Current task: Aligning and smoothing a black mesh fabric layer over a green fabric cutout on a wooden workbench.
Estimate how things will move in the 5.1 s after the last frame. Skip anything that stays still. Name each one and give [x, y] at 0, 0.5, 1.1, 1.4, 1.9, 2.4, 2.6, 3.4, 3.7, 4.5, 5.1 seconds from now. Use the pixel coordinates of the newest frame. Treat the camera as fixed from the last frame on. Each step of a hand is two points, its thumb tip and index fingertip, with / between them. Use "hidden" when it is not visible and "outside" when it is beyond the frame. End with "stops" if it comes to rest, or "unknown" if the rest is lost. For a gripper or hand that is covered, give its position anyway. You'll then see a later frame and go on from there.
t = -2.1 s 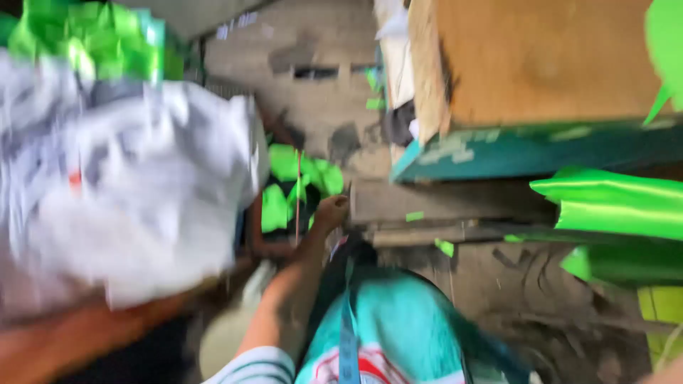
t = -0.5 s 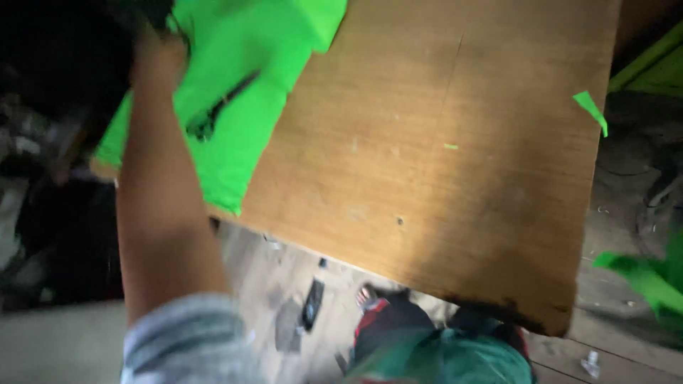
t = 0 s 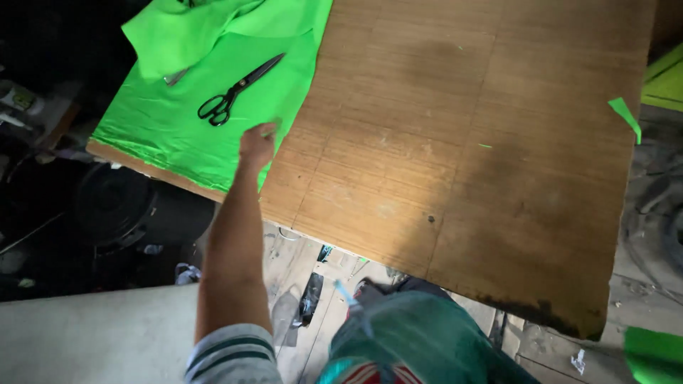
green satin vest-shaped cutout: hidden hidden [480, 94] [483, 134] [493, 171] [462, 65] outside [454, 27] [443, 100] [447, 96] [432, 96]
black mesh fabric piece: hidden hidden outside [451, 8] [459, 45] outside outside [466, 14] [441, 101] [445, 104] [431, 108]
black tailor's scissors: [235, 93] [244, 94] [247, 77] [249, 60] [249, 26] [249, 32] stops
left hand: [276, 134]/[276, 125] [246, 99]/[245, 89] [245, 83]/[242, 85] [248, 65]/[249, 63] [248, 35]/[245, 28] [384, 146]/[428, 86] [392, 34]/[421, 24] outside outside [311, 116]/[303, 113] [304, 99]/[303, 83]

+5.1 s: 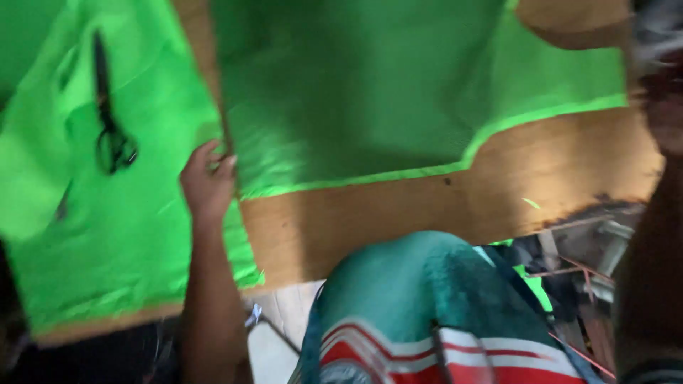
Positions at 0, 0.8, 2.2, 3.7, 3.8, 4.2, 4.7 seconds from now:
black mesh fabric piece: [374, 80] [374, 88] [374, 90] [373, 89] [377, 94] [387, 84] [377, 113]
left hand: [231, 159]/[216, 142] [233, 190]/[221, 173] [247, 201]/[247, 187] [255, 217]/[257, 207] [249, 214]/[253, 206] [230, 209]/[235, 208] [165, 233]/[173, 229]
right hand: [659, 74]/[645, 81] [628, 104]/[627, 99] [625, 113]/[626, 93] [641, 107]/[628, 111] [634, 117]/[617, 110] [665, 80]/[670, 74] [669, 136]/[677, 134]

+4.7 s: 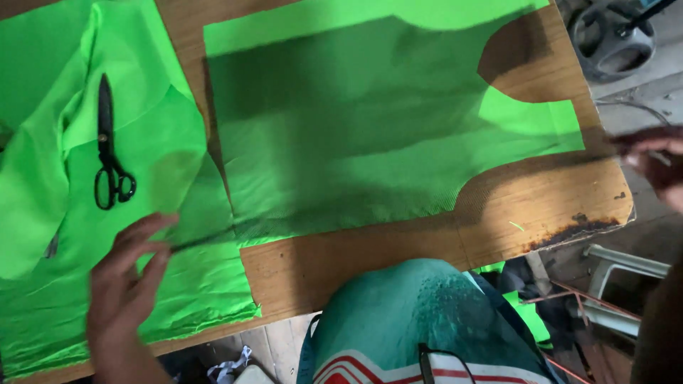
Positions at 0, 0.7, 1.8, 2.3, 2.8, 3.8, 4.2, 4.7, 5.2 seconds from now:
black mesh fabric piece: [368, 133] [368, 158] [365, 154] [375, 159] [368, 165] [415, 147] [406, 137] [458, 143] [438, 142]
left hand: [165, 251]/[173, 246] [192, 131]/[199, 135] [213, 128]/[206, 130] [219, 130]/[212, 129] [217, 126]/[206, 115] [497, 109]/[496, 94] [528, 112]/[526, 99] [556, 108]/[572, 79] [566, 97]/[598, 62]
right hand: [629, 151]/[635, 149] [576, 138]/[578, 137] [552, 117]/[560, 114] unknown

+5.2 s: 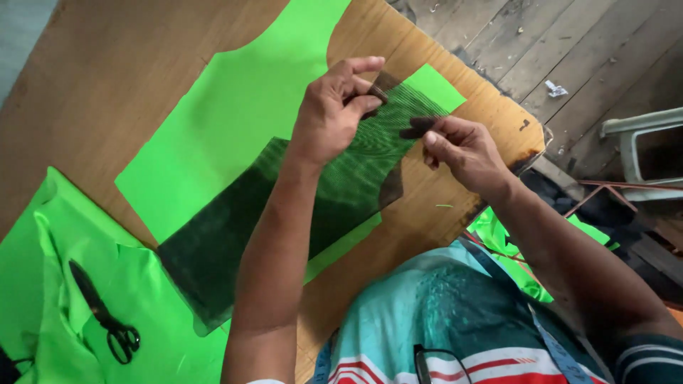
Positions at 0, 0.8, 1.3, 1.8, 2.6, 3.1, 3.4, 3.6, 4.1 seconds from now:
black mesh fabric piece: [299, 203] [257, 239] [360, 191] [295, 152] [372, 191] [369, 184] [377, 184] [409, 193] [589, 316]
left hand: [380, 101]/[381, 61] [396, 132]/[387, 86] [276, 210]/[277, 206] [163, 247]/[174, 247] [364, 168]/[370, 157] [495, 124]/[495, 118] [500, 134]/[504, 115] [516, 125]/[522, 102] outside
right hand: [427, 135]/[412, 129] [424, 133]/[427, 128] unknown

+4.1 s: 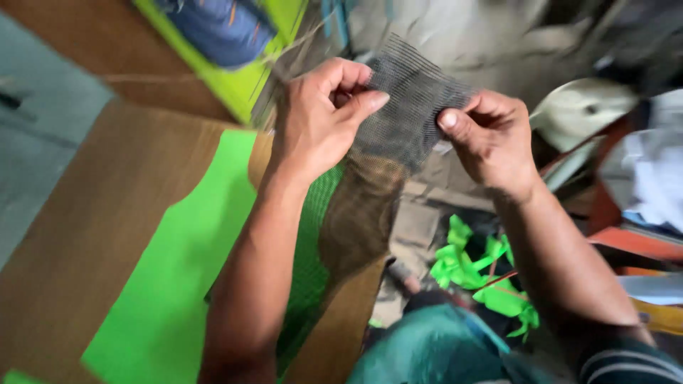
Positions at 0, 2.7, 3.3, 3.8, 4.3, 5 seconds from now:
black mesh fabric piece: [357, 203] [540, 172] [493, 210] [458, 203] [464, 216] [507, 237]
left hand: [385, 95]/[374, 83] outside [387, 11]/outside [401, 71]/[361, 4] [432, 90]/[391, 15] [532, 118]/[518, 57]
right hand: [446, 116]/[453, 124] [575, 186]/[588, 175] [553, 190]/[577, 205] [540, 215]/[544, 202] [538, 231]/[538, 218] [566, 257]/[563, 250]

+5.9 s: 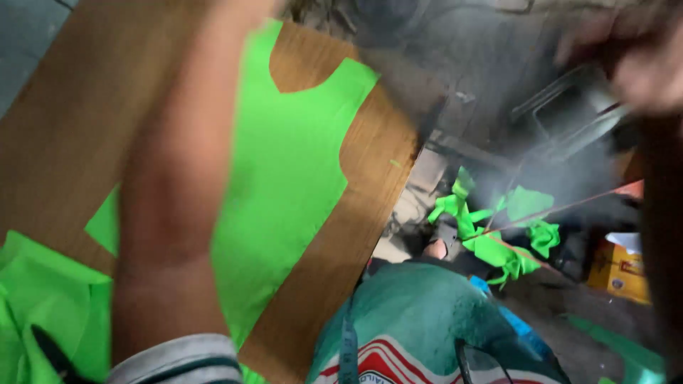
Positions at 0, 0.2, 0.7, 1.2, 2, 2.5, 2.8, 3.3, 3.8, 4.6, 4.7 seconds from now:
green satin vest-shaped cutout: [251, 192] [251, 192] [251, 192] [251, 192] [251, 192] [253, 193] [158, 172] [87, 208] stops
black mesh fabric piece: [491, 96] [449, 114] [357, 153] [348, 174] [346, 180] [368, 155] [370, 153] [362, 156] [357, 155] [322, 145] [324, 137]

